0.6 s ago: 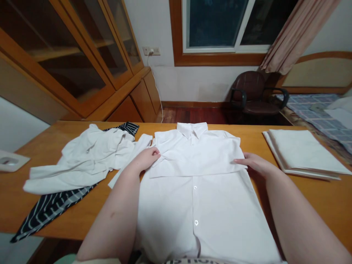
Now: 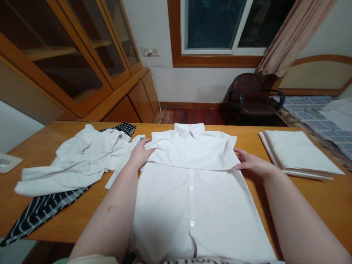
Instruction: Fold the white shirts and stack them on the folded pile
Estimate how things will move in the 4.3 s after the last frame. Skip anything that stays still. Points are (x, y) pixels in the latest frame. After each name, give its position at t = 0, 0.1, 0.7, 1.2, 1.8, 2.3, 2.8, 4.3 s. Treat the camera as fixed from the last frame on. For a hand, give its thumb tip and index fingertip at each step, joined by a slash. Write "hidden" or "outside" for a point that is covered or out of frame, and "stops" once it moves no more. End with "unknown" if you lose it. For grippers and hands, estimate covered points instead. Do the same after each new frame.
white button-up collared shirt: (192, 183) (192, 183) (193, 184) (193, 185) (192, 186) (189, 182) (189, 178) (190, 176)
left hand: (154, 149)/(151, 140) (152, 145)/(147, 137) (152, 145)/(147, 138) (151, 146)/(148, 139) (183, 170)/(188, 161) (251, 183)/(246, 166) (240, 173)/(230, 158) (245, 179)/(247, 167)
right hand: (235, 166)/(228, 151) (235, 169)/(229, 152) (240, 158)/(244, 159) (244, 168)/(244, 167) (232, 146)/(235, 151) (230, 141)/(234, 143) (231, 132)/(231, 135) (232, 129)/(234, 130)

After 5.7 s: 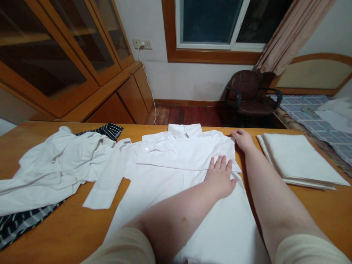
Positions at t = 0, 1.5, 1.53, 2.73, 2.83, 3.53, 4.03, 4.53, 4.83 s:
white button-up collared shirt: (183, 185) (185, 206) (185, 206) (188, 198) (188, 197) (186, 198) (186, 194) (185, 192) (186, 191)
left hand: (239, 179)/(231, 161) (138, 203)/(147, 198) (136, 206)/(143, 201) (126, 222)/(135, 216) (128, 212)/(136, 207) (141, 208)/(140, 198) (210, 193)/(210, 190) (203, 192)/(205, 191) (202, 189)/(202, 187)

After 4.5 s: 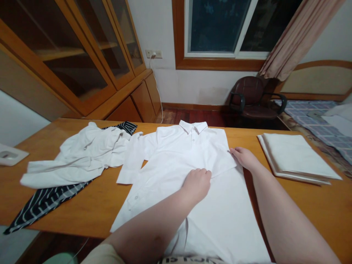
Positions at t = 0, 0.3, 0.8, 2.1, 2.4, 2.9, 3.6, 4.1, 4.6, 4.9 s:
left hand: (206, 180)/(208, 179) (205, 178)/(205, 177) (209, 176)/(206, 162) (166, 199)/(163, 180) (160, 207)/(160, 186) (172, 181)/(172, 165) unknown
right hand: (230, 150)/(233, 157) (228, 152)/(232, 157) (219, 155)/(221, 143) unknown

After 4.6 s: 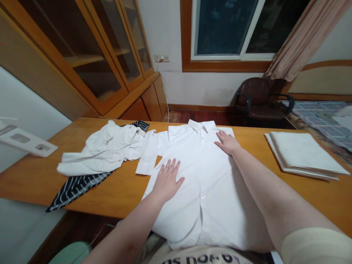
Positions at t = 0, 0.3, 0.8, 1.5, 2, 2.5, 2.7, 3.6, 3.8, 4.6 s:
left hand: (182, 177)/(179, 162) (182, 177)/(180, 163) (161, 166)/(158, 157) (186, 154)/(186, 153) (203, 168)/(207, 167) (168, 144)/(160, 140) (172, 146)/(163, 143) (177, 149)/(173, 143) (176, 147)/(172, 141) (186, 163)/(187, 151)
right hand: (215, 141)/(217, 133) (212, 140)/(217, 131) (205, 156)/(208, 146) (211, 151)/(205, 152) (204, 162)/(201, 156) (215, 156)/(213, 153) (226, 155)/(220, 154) (218, 166)/(216, 168) (234, 162)/(225, 171) (219, 164)/(215, 169)

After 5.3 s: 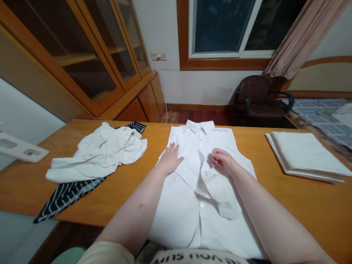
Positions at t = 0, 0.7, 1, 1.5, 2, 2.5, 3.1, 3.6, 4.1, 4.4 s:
left hand: (182, 156)/(178, 145) (185, 140)/(176, 132) (182, 135)/(175, 129) (182, 134)/(174, 127) unknown
right hand: (213, 155)/(217, 158) (211, 154)/(212, 157) (211, 154)/(212, 157) (210, 155)/(210, 157) (206, 189)/(201, 167) (247, 192)/(245, 191) (252, 198)/(257, 204) (216, 180)/(219, 164) (228, 203)/(232, 180) (227, 202)/(231, 180)

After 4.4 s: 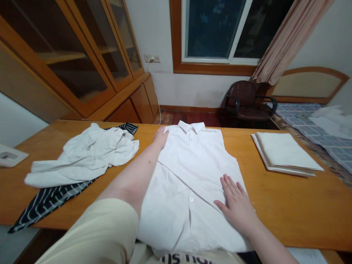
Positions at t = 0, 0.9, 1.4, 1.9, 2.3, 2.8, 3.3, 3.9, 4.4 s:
right hand: (217, 199)/(221, 178) (219, 203)/(220, 181) (223, 202)/(223, 183) (213, 154)/(216, 146) (212, 145)/(218, 148) (216, 145)/(220, 145) (217, 140)/(223, 133) (220, 137)/(222, 138) (228, 130)/(230, 132)

